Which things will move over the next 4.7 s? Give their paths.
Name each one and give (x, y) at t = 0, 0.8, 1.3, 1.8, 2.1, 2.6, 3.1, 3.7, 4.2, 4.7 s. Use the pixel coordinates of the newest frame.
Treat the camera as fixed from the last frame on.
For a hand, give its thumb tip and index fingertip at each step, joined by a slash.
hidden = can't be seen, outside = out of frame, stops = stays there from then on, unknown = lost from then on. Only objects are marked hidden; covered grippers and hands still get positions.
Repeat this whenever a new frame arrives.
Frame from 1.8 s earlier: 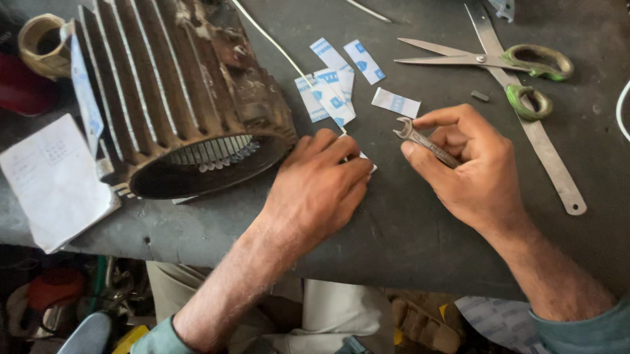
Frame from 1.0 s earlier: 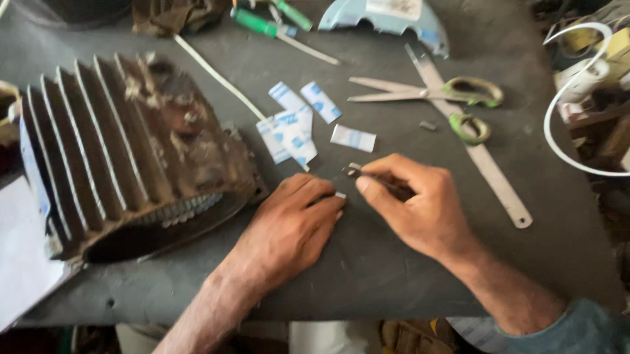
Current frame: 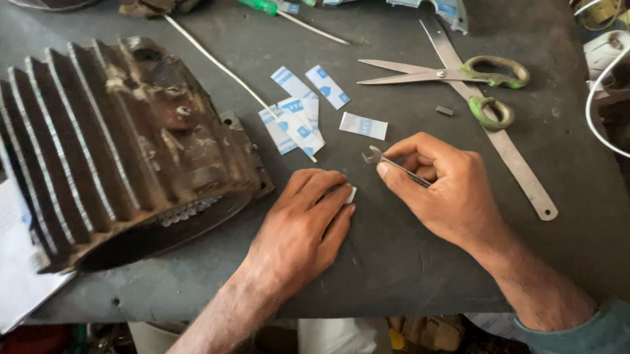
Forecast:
small steel wrench: (402, 170) (402, 169) (405, 175) (405, 169) (404, 174) (415, 187) (405, 164) (421, 164) stops
white and blue paper strip: (348, 194) (352, 211) (336, 204) (335, 209) (339, 212) (349, 213) (346, 218) (343, 222) (308, 283) (293, 306)
left hand: (349, 215)/(351, 193) (370, 250)/(362, 208) (373, 257)/(360, 211) (373, 265)/(359, 218) (373, 267)/(363, 220) (364, 254)/(354, 204) (338, 223)/(344, 206) (336, 211)/(338, 194) (291, 292)/(294, 271) (287, 336)/(280, 300)
right hand: (384, 169)/(389, 160) (381, 185)/(380, 168) (386, 198)/(375, 184) (385, 191)/(381, 175) (384, 196)/(377, 181) (397, 213)/(386, 197) (403, 174)/(403, 155) (405, 172)/(404, 149) (313, 307)/(306, 272) (303, 321)/(299, 299)

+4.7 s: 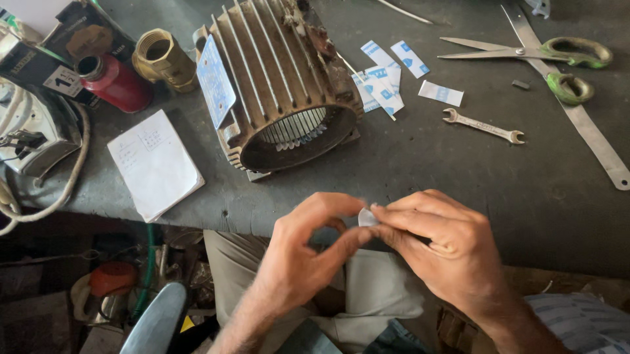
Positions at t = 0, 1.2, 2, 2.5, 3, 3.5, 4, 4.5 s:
finned motor housing: (278, 87) (277, 77) (330, 22) (326, 24) (283, 45) (279, 50) stops
white and blue paper strip: (368, 217) (431, 167) (426, 146) (371, 111) (331, 97) (359, 112) (348, 113) hidden
left hand: (363, 239)/(357, 212) (270, 140)/(197, 31) (383, 44)/outside (396, 26)/outside (354, 22)/outside (350, 32)/outside (351, 33)/outside (352, 34)/outside
right hand: (375, 231)/(375, 211) (431, 175)/(445, 164) (422, 156)/(436, 144) (358, 110)/(369, 97) (331, 104)/(340, 91) (330, 99)/(340, 91) (324, 110)/(332, 86) (323, 121)/(329, 104)

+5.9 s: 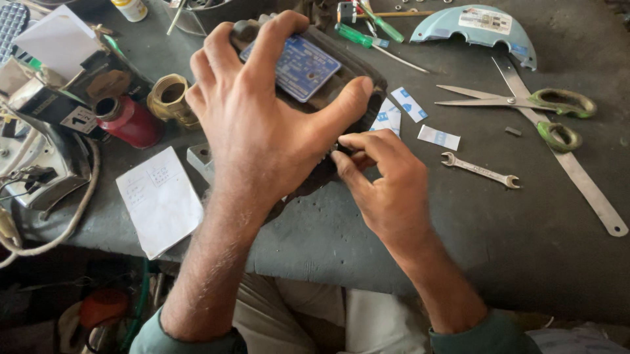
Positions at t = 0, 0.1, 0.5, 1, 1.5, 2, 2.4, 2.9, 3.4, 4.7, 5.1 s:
finned motor housing: (290, 106) (291, 106) (292, 103) (290, 105) (290, 105) (266, 136) (240, 164) (248, 165) stops
left hand: (356, 94)/(297, 26) (357, 95)/(297, 23) (359, 93)/(300, 22) (358, 98)/(298, 25) (353, 101)/(295, 24) (305, 153)/(234, 86) (262, 218)/(194, 154) (164, 81)/(207, 121) (179, 91)/(206, 118) (404, 258)/(407, 232) (376, 144)/(372, 131)
right hand: (334, 158)/(343, 141) (333, 156)/(341, 142) (334, 150)/(338, 142) (332, 150)/(338, 143) (340, 150)/(346, 138) (352, 149)/(360, 142) (372, 170)/(378, 168) (411, 234)/(422, 221) (400, 232)/(414, 212) (392, 152)/(406, 139) (413, 129)/(412, 116)

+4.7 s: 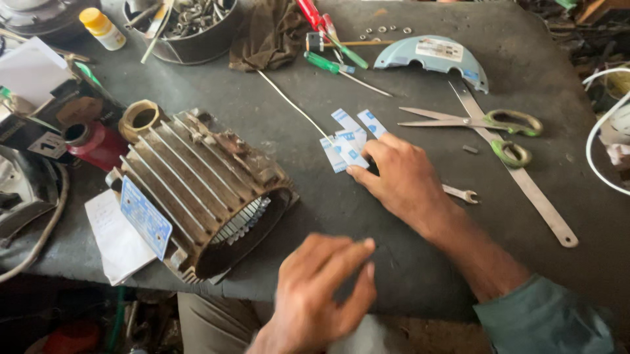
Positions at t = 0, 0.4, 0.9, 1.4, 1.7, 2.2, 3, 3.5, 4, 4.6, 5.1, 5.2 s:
white and blue paper strip: (351, 155) (347, 146) (363, 138) (375, 140) (378, 143) (380, 146) (373, 146) (371, 150) (359, 170) (361, 179) stops
left hand: (361, 273)/(361, 248) (334, 162)/(330, 150) (346, 165)/(352, 160) (350, 166)/(357, 154) (352, 168)/(360, 156) (354, 169)/(361, 158) (349, 165)/(359, 162) (359, 174)/(352, 155) (351, 167)/(344, 157) (352, 173)/(346, 159) (349, 173)/(349, 165) (350, 173)/(350, 164)
right hand: (351, 169)/(364, 156) (367, 147)/(365, 135) (365, 152)/(381, 119) (366, 157)/(364, 147) (369, 157)/(367, 149) (370, 160)/(367, 152) (364, 162)/(360, 151) (362, 150)/(368, 147) (366, 170)/(361, 161) (367, 165)/(361, 156) (371, 172)/(362, 162) (371, 171)/(364, 162)

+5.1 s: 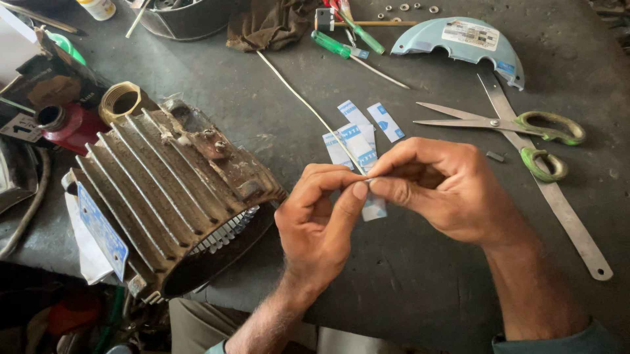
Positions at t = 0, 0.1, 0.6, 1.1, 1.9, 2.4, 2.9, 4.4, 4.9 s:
white and blue paper strip: (373, 201) (374, 200) (370, 165) (392, 161) (394, 175) (386, 171) (375, 176) (378, 198) (354, 224)
left hand: (358, 189)/(359, 180) (360, 190)/(360, 178) (366, 189)/(357, 165) (362, 187)/(370, 169) (361, 187)/(369, 172) (356, 182)/(363, 176) (361, 185)/(357, 171) (369, 193)/(363, 187) (361, 257)/(370, 238)
right hand: (384, 191)/(375, 177) (384, 189)/(377, 178) (382, 165)/(382, 153) (384, 177)/(382, 162) (386, 188)/(380, 173) (378, 183)/(379, 163) (379, 189)/(376, 166) (405, 172)/(386, 160) (450, 227)/(459, 216)

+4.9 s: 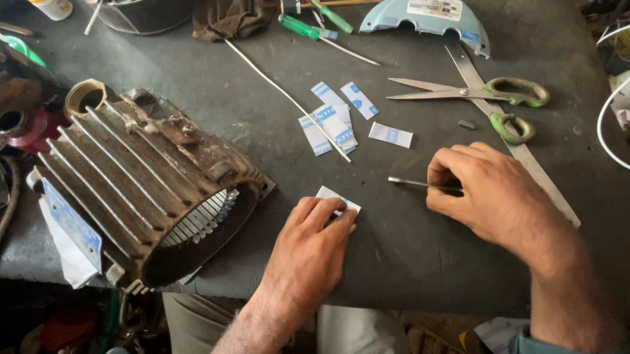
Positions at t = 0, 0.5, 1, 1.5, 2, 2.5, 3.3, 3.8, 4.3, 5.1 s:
small steel wrench: (429, 185) (405, 212) (399, 223) (400, 220) (397, 226) (401, 228) (455, 189) (447, 196) (447, 193) (426, 220)
white and blue paper strip: (338, 201) (336, 202) (341, 201) (340, 202) (339, 204) (345, 203) (373, 208) (377, 206) (376, 204) (371, 200)
left hand: (347, 232)/(354, 213) (357, 247)/(355, 218) (360, 266)/(355, 222) (358, 261)/(353, 217) (355, 258)/(351, 208) (347, 224)/(353, 187) (379, 230)/(368, 204) (385, 228)/(385, 216) (378, 222)/(390, 211) (375, 262)/(383, 220)
right hand: (431, 196)/(439, 185) (389, 214)/(385, 193) (382, 225)/(384, 213) (380, 220)/(380, 208) (378, 226)/(379, 214) (381, 231)/(378, 214) (436, 188)/(436, 175) (428, 189)/(427, 183) (429, 189)/(427, 183) (405, 218)/(406, 204)

